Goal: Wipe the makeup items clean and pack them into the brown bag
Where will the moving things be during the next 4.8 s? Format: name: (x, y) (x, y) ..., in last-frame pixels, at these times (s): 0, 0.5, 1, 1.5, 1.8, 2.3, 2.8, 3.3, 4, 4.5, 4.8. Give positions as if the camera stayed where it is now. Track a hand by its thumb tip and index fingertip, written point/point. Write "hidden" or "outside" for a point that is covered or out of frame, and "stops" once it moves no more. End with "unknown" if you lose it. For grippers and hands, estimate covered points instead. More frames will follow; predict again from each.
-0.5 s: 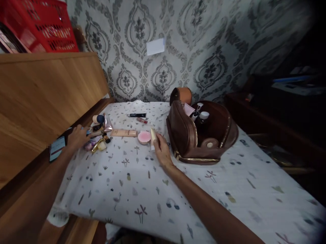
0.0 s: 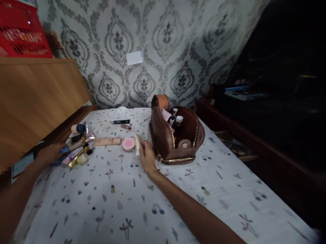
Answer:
blue cloth: hidden (64, 162) (108, 158) (133, 162) (130, 171) (119, 163) (119, 164) (111, 172) (117, 162) (113, 166) (113, 166)
foundation bottle with black cap: (76, 146) (83, 145) (125, 161) (129, 157) (131, 155) (129, 158) (129, 158) (127, 158) (128, 161) (125, 164) (123, 166)
right hand: (140, 146)/(138, 142) (132, 153)/(130, 143) (121, 165)/(121, 160) (132, 154)/(130, 157) (132, 153)/(131, 156) (129, 156)/(130, 153) (129, 158)/(131, 153) (130, 158)/(130, 148) (125, 163)/(128, 158) (120, 176)/(120, 167) (117, 179)/(121, 172)

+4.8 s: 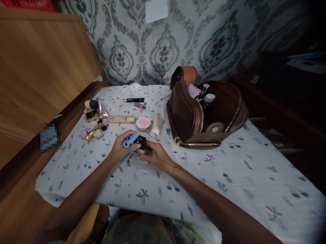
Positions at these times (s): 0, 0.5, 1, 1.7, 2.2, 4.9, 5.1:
blue cloth: (130, 144) (128, 140) (130, 140) (140, 148) (141, 148) (218, 142) (209, 110)
foundation bottle with black cap: (141, 145) (140, 142) (141, 142) (148, 145) (154, 138) (297, 122) (312, 101)
left hand: (141, 144)/(139, 138) (138, 139)/(132, 140) (139, 139)/(133, 141) (151, 161)/(149, 139) (149, 153)/(148, 145) (213, 146)/(232, 124) (214, 108)/(223, 98)
right hand: (135, 157)/(138, 150) (137, 150)/(139, 147) (136, 152)/(147, 149) (145, 144)/(150, 143) (151, 136)/(155, 136) (295, 130)/(302, 116) (313, 102)/(319, 93)

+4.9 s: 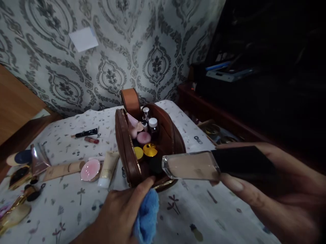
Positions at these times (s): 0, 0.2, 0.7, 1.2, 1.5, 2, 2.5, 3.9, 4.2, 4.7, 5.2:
blue cloth: (147, 216) (121, 172) (127, 130) (126, 131) (127, 132) (126, 132) (125, 128) (101, 175) (103, 174) (100, 176) (99, 177)
foundation bottle with black cap: (216, 165) (211, 155) (142, 89) (128, 109) (127, 114) (126, 114) (127, 111) hidden hidden hidden hidden
left hand: (149, 213)/(157, 179) (129, 163)/(136, 147) (124, 128)/(134, 121) (122, 130)/(133, 121) (123, 130)/(135, 121) (124, 130)/(135, 122) (125, 126)/(134, 117) (107, 165)/(109, 161) (108, 165)/(111, 161) (108, 165)/(109, 164) (104, 167)/(108, 164)
right hand: (218, 177)/(217, 155) (212, 157)/(213, 142) (142, 89)/(142, 83) (133, 112)/(128, 109) (134, 114)/(126, 111) (131, 118)/(129, 117) (132, 118)/(130, 119) (132, 119)/(125, 115) (132, 117)/(126, 114) (129, 102)/(129, 111) (122, 231)/outside

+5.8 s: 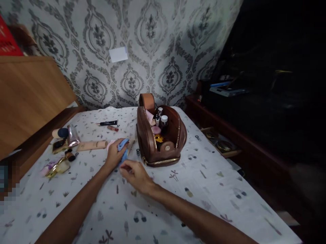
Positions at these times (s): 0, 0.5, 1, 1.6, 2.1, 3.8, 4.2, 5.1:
blue cloth: (123, 148) (123, 150) (96, 156) (112, 152) (104, 154) (62, 145) (63, 144) (76, 135)
peach jar with navy lid: (61, 133) (61, 133) (61, 133) (61, 133) (61, 133) (61, 133) (64, 133) (83, 129)
cream tube with white cap: (130, 145) (130, 145) (130, 145) (123, 148) (124, 149) stops
metallic pink tube: (73, 137) (73, 137) (73, 137) (73, 137) (73, 137) (73, 137) (73, 137) (94, 130)
left hand: (127, 144)/(129, 142) (125, 146)/(128, 141) (94, 146)/(96, 143) (110, 157)/(112, 144) (107, 150)/(109, 143) (58, 133)/(53, 129) (59, 130)/(56, 128) (76, 130)/(81, 124)
right hand: (121, 170)/(120, 173) (121, 170)/(122, 171) (120, 169)/(122, 168) (121, 164)/(118, 155) (125, 161)/(125, 154) (125, 162)/(122, 154) stops

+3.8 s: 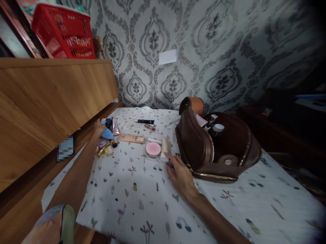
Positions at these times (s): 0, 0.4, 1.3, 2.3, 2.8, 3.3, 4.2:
blue cloth: (107, 132) (108, 131) (120, 126) (145, 132) (140, 134) (148, 130) (136, 146)
peach jar with navy lid: (107, 122) (108, 122) (124, 122) (148, 131) (148, 133) (147, 136) (140, 151)
metallic pink tube: (116, 127) (116, 127) (134, 125) (136, 122) (138, 127) stops
long beige makeup tube: (131, 139) (131, 139) (131, 139) (131, 139) (125, 142) stops
left hand: (107, 121)/(104, 118) (107, 119)/(105, 117) (121, 122)/(125, 117) (144, 136)/(146, 127) (139, 136)/(141, 132) (150, 130)/(152, 129) (143, 145)/(142, 146)

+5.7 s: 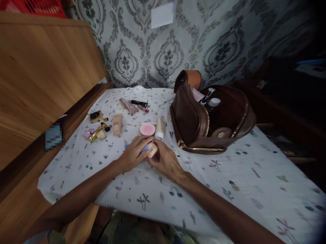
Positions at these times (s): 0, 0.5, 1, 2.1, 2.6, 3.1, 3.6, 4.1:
blue cloth: (145, 147) (143, 146) (140, 145) (134, 150) (137, 149) (136, 145) (147, 150) (137, 159)
peach jar with navy lid: (151, 149) (149, 151) (146, 154) (149, 147) (151, 149) (149, 157) (157, 147) (150, 156)
left hand: (150, 151)/(156, 137) (149, 147)/(151, 136) (146, 143)/(149, 142) (145, 150)/(147, 145) (148, 158)/(150, 138) (145, 149)/(149, 137) (155, 155)/(155, 133) (141, 139)/(148, 137)
right hand: (149, 155)/(149, 138) (149, 158)/(147, 145) (148, 159)/(144, 146) (150, 156)/(150, 141) (156, 145)/(150, 142) (148, 164)/(147, 150) (149, 156)/(154, 140) (148, 165)/(146, 142)

